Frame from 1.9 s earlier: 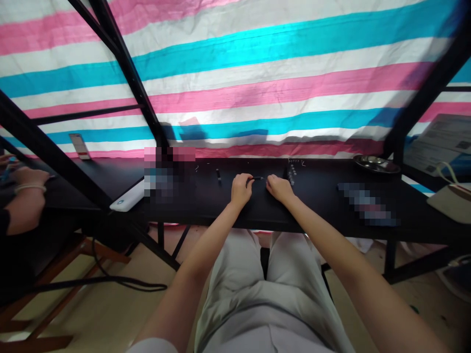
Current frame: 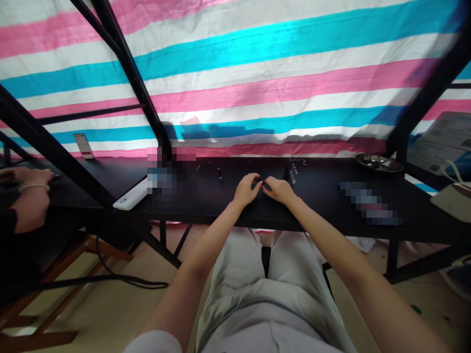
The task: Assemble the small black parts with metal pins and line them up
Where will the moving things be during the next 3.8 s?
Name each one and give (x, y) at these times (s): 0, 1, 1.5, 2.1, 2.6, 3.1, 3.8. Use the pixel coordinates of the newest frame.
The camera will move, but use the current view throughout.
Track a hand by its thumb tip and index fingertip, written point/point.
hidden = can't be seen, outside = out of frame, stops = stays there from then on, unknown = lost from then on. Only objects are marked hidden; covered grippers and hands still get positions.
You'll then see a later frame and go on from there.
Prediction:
small black cylindrical part: (260, 183) (227, 169) (225, 173) stops
left hand: (260, 183)/(260, 178) (228, 166)/(228, 164) (225, 170)/(225, 168) (225, 171)/(224, 169) (225, 171)/(224, 170) (228, 168)/(227, 166) (278, 182)/(291, 172)
right hand: (264, 186)/(265, 186) (263, 187)/(263, 186) (264, 187)/(264, 187) (264, 186)/(264, 186) (264, 186)/(264, 187) (264, 186)/(263, 186) (316, 166)/(312, 164)

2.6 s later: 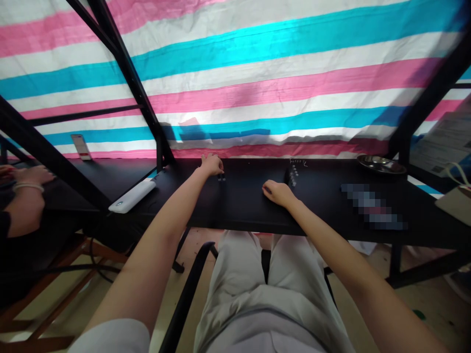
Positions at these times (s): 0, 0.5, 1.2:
left hand: (223, 173)/(223, 172) (227, 170)/(226, 168) (279, 185)/(292, 174)
right hand: (264, 189)/(263, 189) (263, 188)/(263, 188) (318, 168)/(314, 166)

